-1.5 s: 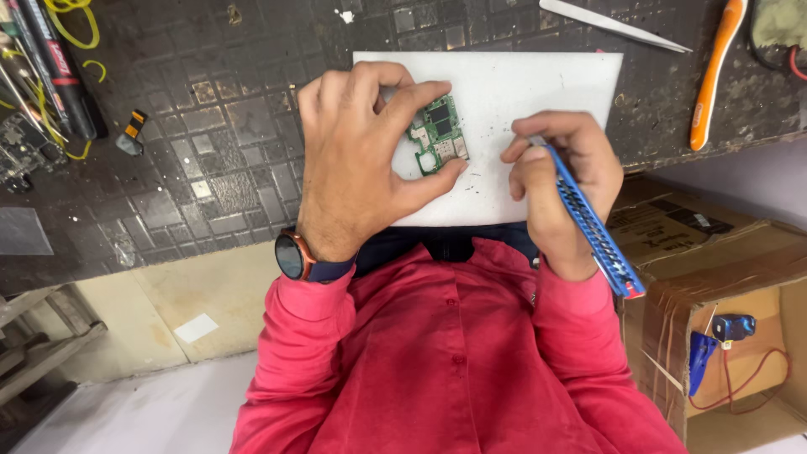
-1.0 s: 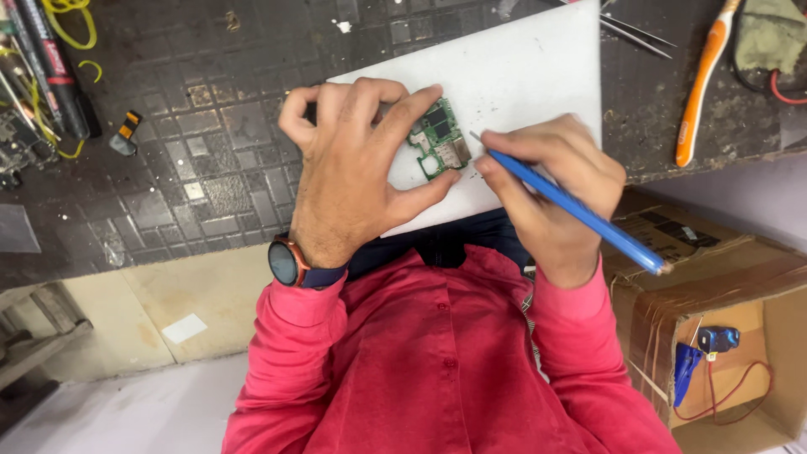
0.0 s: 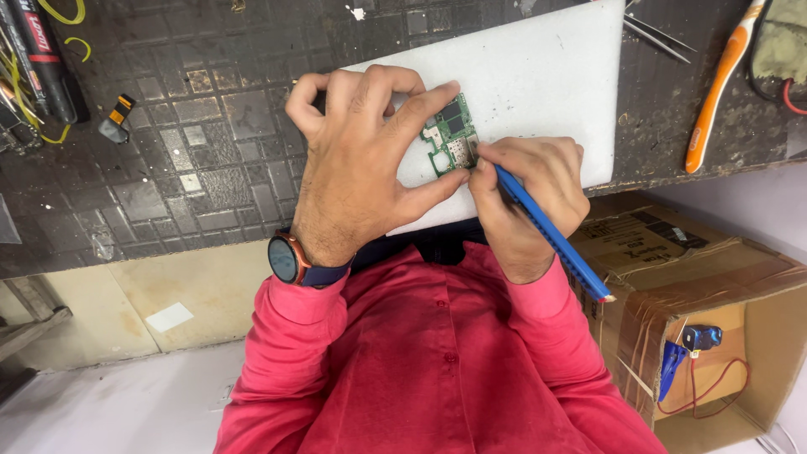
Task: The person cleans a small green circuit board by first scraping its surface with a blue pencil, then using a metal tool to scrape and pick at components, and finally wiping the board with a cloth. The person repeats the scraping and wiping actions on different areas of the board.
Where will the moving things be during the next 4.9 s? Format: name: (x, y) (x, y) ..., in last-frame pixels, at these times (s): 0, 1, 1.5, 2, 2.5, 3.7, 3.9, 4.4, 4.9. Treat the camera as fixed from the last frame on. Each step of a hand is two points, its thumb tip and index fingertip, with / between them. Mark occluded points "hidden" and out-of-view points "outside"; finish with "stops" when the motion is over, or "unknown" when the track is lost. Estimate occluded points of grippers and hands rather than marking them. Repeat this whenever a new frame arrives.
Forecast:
blue utility knife: (545, 227) (540, 244) (559, 221) (546, 223) (543, 225) (554, 225) (565, 224) (575, 212) (598, 190)

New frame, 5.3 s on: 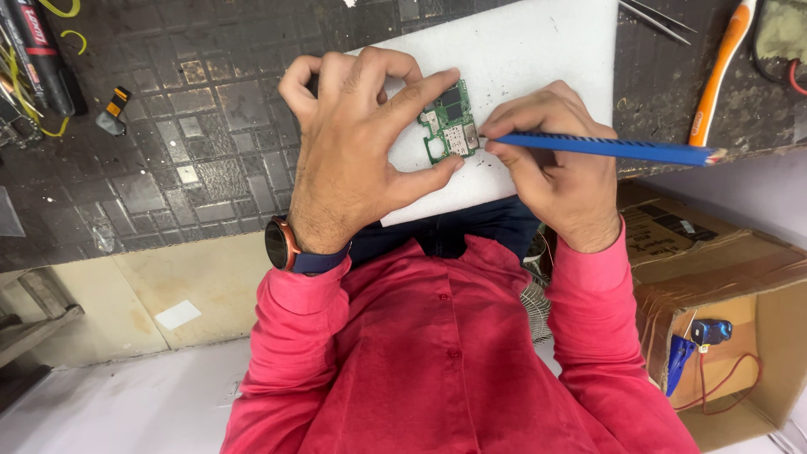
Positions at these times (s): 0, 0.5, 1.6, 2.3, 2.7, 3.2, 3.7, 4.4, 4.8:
blue utility knife: (600, 148) (593, 156) (599, 144) (588, 162) (579, 164) (594, 150) (591, 149) (585, 169) (585, 159)

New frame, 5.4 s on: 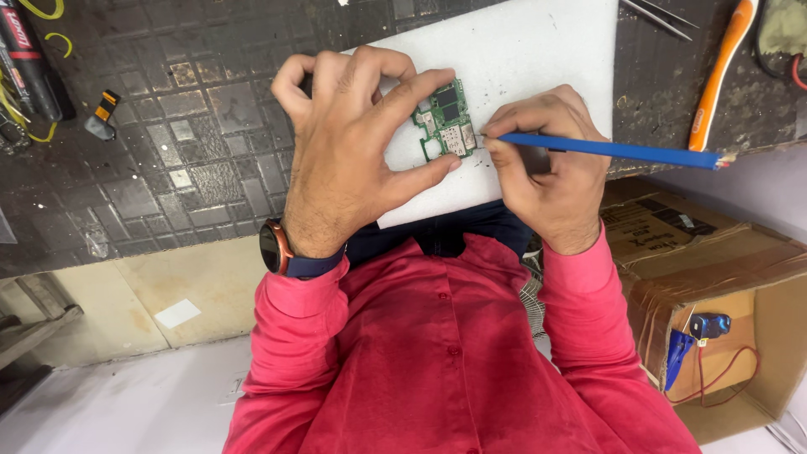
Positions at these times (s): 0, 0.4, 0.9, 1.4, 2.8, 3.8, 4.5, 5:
blue utility knife: (605, 149) (599, 147) (595, 136) (589, 86) hidden (721, 26) stops
metal tweezers: (639, 6) (639, 6) (639, 6) (639, 6) hidden (754, 66) (552, 124) (544, 134)
right hand: (485, 133)/(498, 133) (484, 131)/(497, 131) (482, 130)/(492, 128) (481, 130)/(483, 121) (645, 54)/(661, 29) (716, 67)/(745, 56) (521, 123)/(529, 123) (495, 128)/(515, 123)

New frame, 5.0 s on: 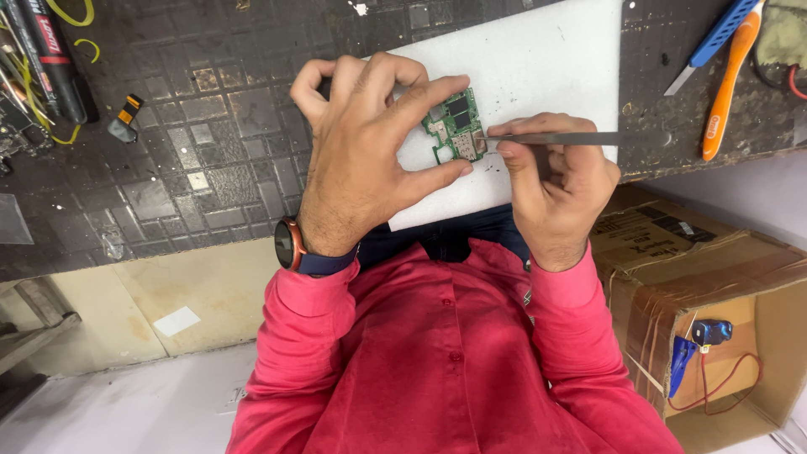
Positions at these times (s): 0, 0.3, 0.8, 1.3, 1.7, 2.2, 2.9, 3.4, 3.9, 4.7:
small green circuit board: (455, 127) (455, 128) (452, 127) (455, 128) (458, 128) (459, 126) (447, 138) (426, 143) (480, 119) (469, 120)
metal tweezers: (555, 137) (550, 143) (518, 166) (461, 53) (487, 77) (563, 164) (598, 214) (588, 152) (592, 110) (570, 139)
left hand: (466, 170)/(461, 85) (465, 171)/(458, 83) (465, 175)/(455, 87) (470, 171)/(450, 87) (470, 170)/(450, 85) (469, 165)/(457, 86) (461, 166)/(445, 108) (435, 140)/(428, 121) (494, 123)/(487, 58) (473, 134)/(480, 73)
right hand: (504, 133)/(524, 128) (500, 136)/(519, 129) (482, 140)/(494, 135) (466, 113)/(488, 94) (481, 123)/(483, 93) (518, 156)/(546, 153) (553, 187)/(556, 166) (514, 237)/(582, 116) (578, 118)/(629, 81) (536, 132)/(547, 132)

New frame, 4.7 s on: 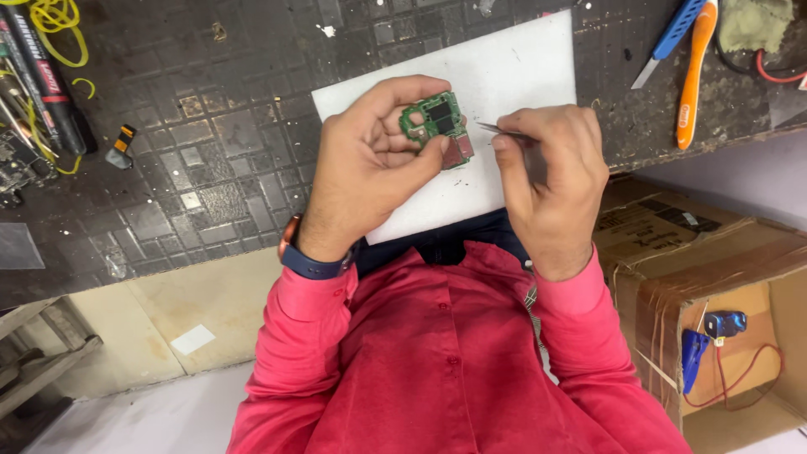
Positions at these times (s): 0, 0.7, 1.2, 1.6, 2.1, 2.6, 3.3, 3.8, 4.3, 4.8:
metal tweezers: (536, 140) (541, 132) (541, 128) (549, 125) (547, 129) (544, 138) (605, 145) (659, 151) (672, 168) (589, 134)
left hand: (444, 142)/(444, 86) (453, 138)/(450, 89) (450, 141)/(455, 96) (451, 141)/(458, 99) (451, 140)/(458, 98) (448, 134)/(455, 93) (440, 125)/(454, 83) (448, 156)/(444, 83) (439, 126)/(446, 75) (446, 147)/(464, 88)
right hand: (506, 135)/(515, 135) (491, 135)/(494, 129) (494, 136)/(490, 133) (502, 137)/(504, 137) (496, 145)/(486, 134) (501, 138)/(506, 140) (555, 149)/(557, 137) (690, 172)/(711, 165) (710, 212)/(725, 197) (597, 143)/(633, 122)

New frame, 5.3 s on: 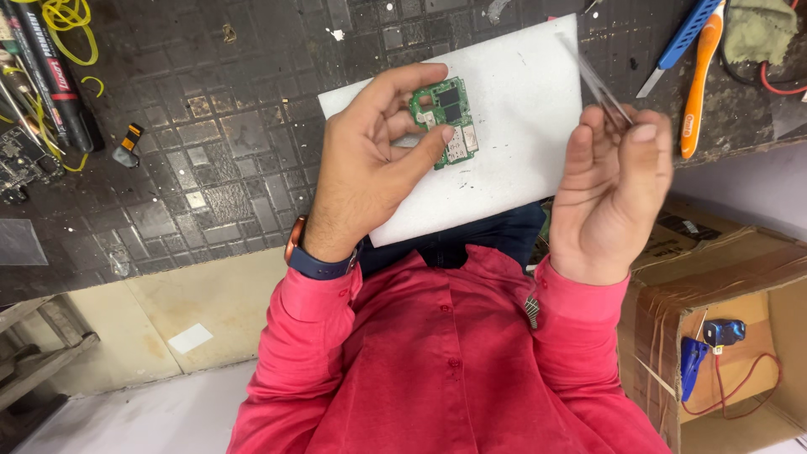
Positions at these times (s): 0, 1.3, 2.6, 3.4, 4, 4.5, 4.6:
small green circuit board: (446, 120) (480, 145) (459, 148) (443, 129) stops
metal tweezers: (601, 91) (563, 149) (612, 138) (641, 118) (545, 126) (541, 140) (541, 139)
left hand: (445, 134)/(439, 71) (458, 150)/(466, 100) (440, 149)/(478, 116) (456, 157)/(460, 88) (457, 161)/(459, 105) stops
right hand: (652, 127)/(637, 124) (504, 142)/(533, 141) (588, 136)/(569, 125) (583, 130)/(632, 98) (512, 136)/(507, 121) (504, 145)/(502, 140) (505, 146)/(503, 142)

